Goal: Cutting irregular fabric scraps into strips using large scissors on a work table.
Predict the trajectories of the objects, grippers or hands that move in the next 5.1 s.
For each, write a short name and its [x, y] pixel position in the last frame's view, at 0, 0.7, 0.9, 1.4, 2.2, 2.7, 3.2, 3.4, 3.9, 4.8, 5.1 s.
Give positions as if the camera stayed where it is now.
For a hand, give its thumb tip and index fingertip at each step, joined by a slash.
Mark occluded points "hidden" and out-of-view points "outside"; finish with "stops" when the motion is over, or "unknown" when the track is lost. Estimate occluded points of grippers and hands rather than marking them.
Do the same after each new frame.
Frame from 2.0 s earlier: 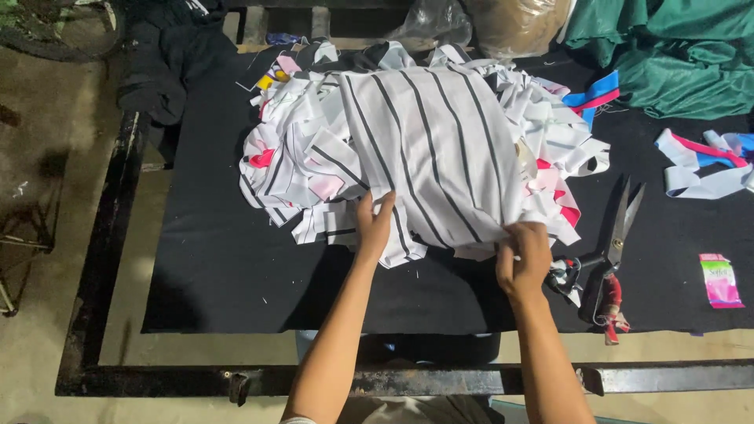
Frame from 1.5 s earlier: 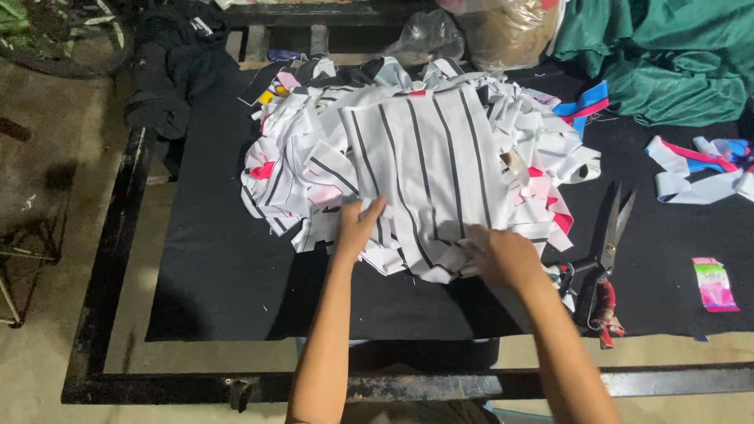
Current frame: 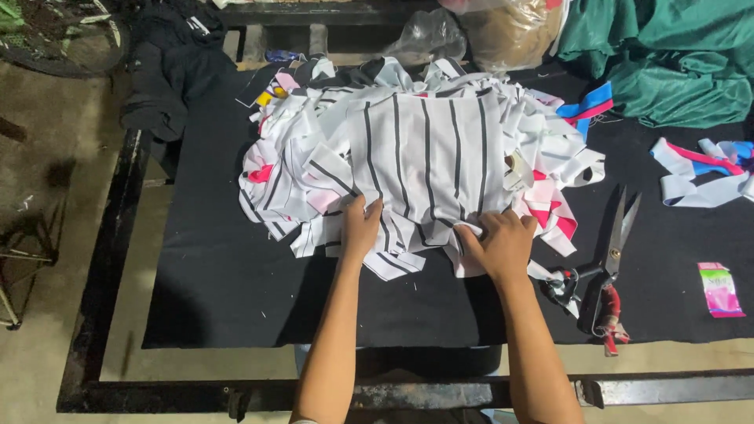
large tailor scissors with cloth-wrapped handles: [611, 261] [611, 261] [611, 261] [611, 261] [611, 261] [611, 262] [578, 269] [577, 275] [503, 275] [405, 264] [404, 272]
white fabric piece with black stripes: [429, 173] [434, 186] [431, 191] [429, 197] [435, 175] [430, 179] [428, 179] [433, 177] [431, 177] stops
left hand: [379, 200]/[372, 218] [385, 207]/[384, 211] [376, 207]/[362, 219] [386, 142]/[379, 135] [373, 194]/[353, 185] [370, 197]/[360, 187] [370, 190]/[366, 202] [372, 187]/[361, 187] [385, 190]/[374, 185] [367, 181]/[365, 200] [363, 180]/[362, 200]
right hand: [458, 228]/[477, 227] [457, 250]/[480, 235] [482, 241]/[492, 225] [479, 159]/[473, 144] [489, 216]/[504, 192] [574, 287]/[592, 279] [585, 301]/[590, 283] [605, 290]/[560, 270] [519, 308]/[492, 293] [418, 304]/[399, 291] [417, 315]/[400, 301]

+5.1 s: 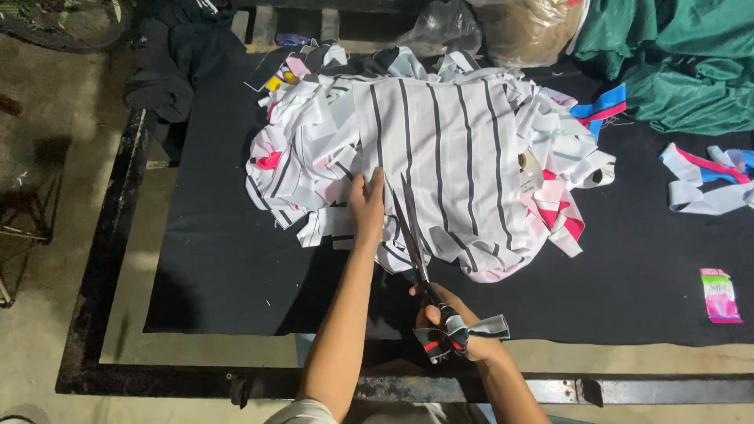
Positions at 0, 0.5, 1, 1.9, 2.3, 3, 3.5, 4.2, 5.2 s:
large tailor scissors with cloth-wrapped handles: [418, 266] [415, 248] [415, 227] [417, 224] [417, 225] [415, 227] [415, 229] stops
left hand: [376, 171]/[373, 192] [381, 179]/[376, 179] [390, 183]/[389, 186] [387, 182]/[398, 187] [390, 179]/[402, 192] [388, 181]/[398, 187] [388, 191]/[399, 198] [388, 188]/[385, 190] [390, 184]/[391, 186]
right hand: [430, 310]/[409, 295] [415, 287]/[404, 281] [404, 272]/[401, 263] [407, 262]/[403, 256] [405, 265]/[405, 257] [407, 264]/[407, 259] [408, 266]/[405, 265] [409, 270]/[404, 262] [404, 265]/[406, 263]

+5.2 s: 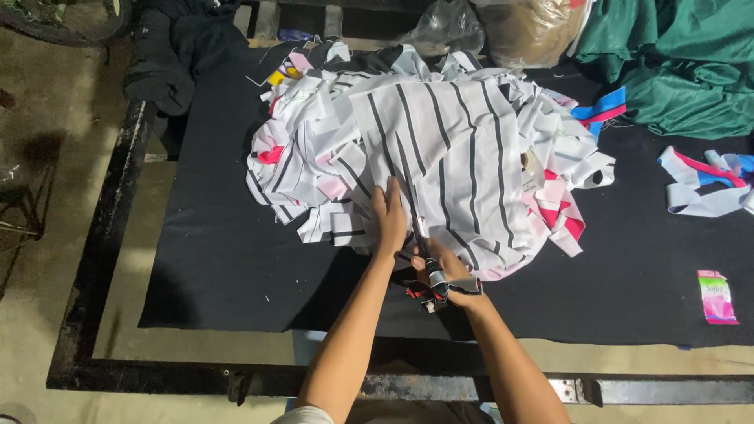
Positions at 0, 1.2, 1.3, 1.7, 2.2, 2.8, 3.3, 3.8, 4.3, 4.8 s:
large tailor scissors with cloth-wrapped handles: [417, 228] [419, 226] [419, 223] [419, 224] [419, 220] [430, 251] [440, 251] [347, 144] [342, 151] [348, 163]
left hand: [394, 179]/[394, 182] [394, 181]/[395, 186] [394, 180]/[395, 185] [394, 183]/[395, 185] [395, 182]/[397, 191] [385, 185]/[369, 190] [386, 185]/[387, 205] [423, 196]/[409, 209] [424, 193]/[410, 209] [422, 188]/[404, 201]
right hand: [407, 260]/[409, 259] [407, 257]/[411, 259] [407, 257]/[412, 258] [406, 256]/[411, 257] [406, 249]/[410, 251] [428, 301]/[425, 280] [441, 311]/[445, 290] [323, 181]/[343, 168] [332, 209]/[350, 176] [446, 114]/[440, 101]

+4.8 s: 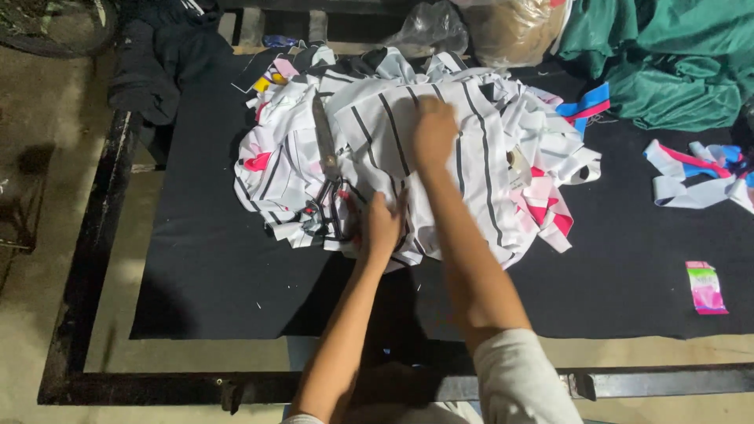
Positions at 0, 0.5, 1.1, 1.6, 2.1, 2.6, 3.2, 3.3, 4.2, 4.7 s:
large tailor scissors with cloth-wrapped handles: [331, 166] [331, 166] [331, 166] [331, 166] [331, 166] [331, 166] [338, 174] [335, 173] [331, 184] [366, 200]
white fabric piece with black stripes: [424, 174] [425, 182] [465, 228] [439, 179] [440, 179] [439, 174] [445, 175] stops
left hand: [408, 194]/[391, 208] [385, 147]/[370, 142] [391, 250]/[398, 236] [398, 162]/[365, 112] [389, 197]/[374, 177] [371, 197]/[366, 180] [358, 196]/[337, 177] [360, 200]/[328, 175] [348, 202]/[324, 185] [367, 213]/[382, 195]
right hand: [430, 121]/[424, 108] [470, 130]/[469, 119] [556, 224]/[563, 215] [496, 133]/[520, 102] [490, 198]/[499, 180] [446, 226]/[446, 199] [476, 224]/[464, 213] [476, 221]/[466, 203] [448, 221]/[440, 208] [423, 228]/[406, 229]

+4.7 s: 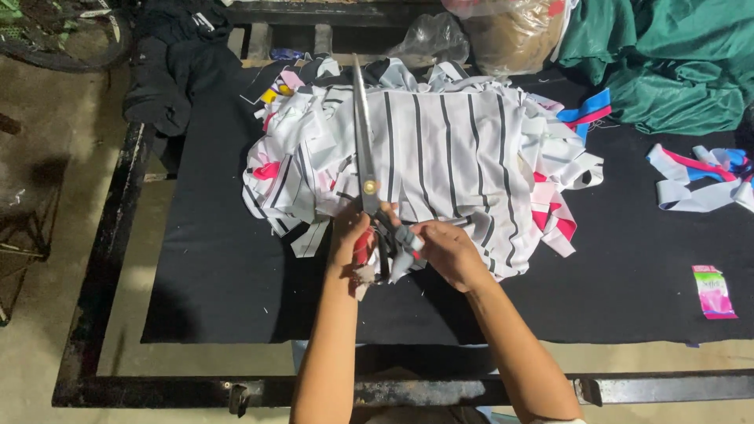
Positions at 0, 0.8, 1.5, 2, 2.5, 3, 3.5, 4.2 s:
large tailor scissors with cloth-wrapped handles: [370, 191] [420, 223] [435, 265] [426, 272] [421, 261] [417, 246] [415, 236] [413, 236]
left hand: [372, 211]/[386, 194] [418, 239]/[408, 195] [383, 154]/[373, 153] [374, 161]/[367, 160] [374, 179]/[374, 186] [388, 179]/[380, 188] [378, 173]/[366, 175] [380, 183]/[370, 181]
right hand: [427, 226]/[410, 227] [415, 277]/[415, 274] [453, 312]/[430, 310] [440, 314]/[426, 324] [429, 299]/[425, 309] [428, 284]/[422, 293] [425, 281]/[417, 288] [427, 277]/[419, 286]

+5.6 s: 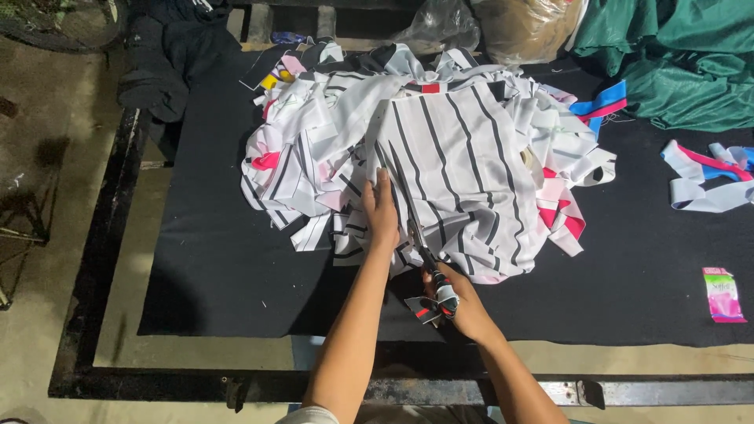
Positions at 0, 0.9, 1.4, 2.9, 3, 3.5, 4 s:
large tailor scissors with cloth-wrapped handles: [418, 237] [450, 287] [330, 188] [307, 186] stops
white fabric piece with black stripes: [454, 181] [450, 183] [453, 179] [448, 204] [451, 208] [473, 220] [450, 179]
left hand: [381, 175]/[369, 181] [373, 175]/[375, 170] [383, 174]/[381, 177] [405, 189]/[378, 191] [406, 206]/[379, 179] [411, 223]/[410, 193] [383, 170]/[369, 153]
right hand: [425, 277]/[427, 295] [482, 339]/[474, 354] [322, 228]/[339, 225] [486, 201]/[492, 187] [501, 216]/[506, 203] [578, 191]/[582, 177] [494, 136]/[508, 117]

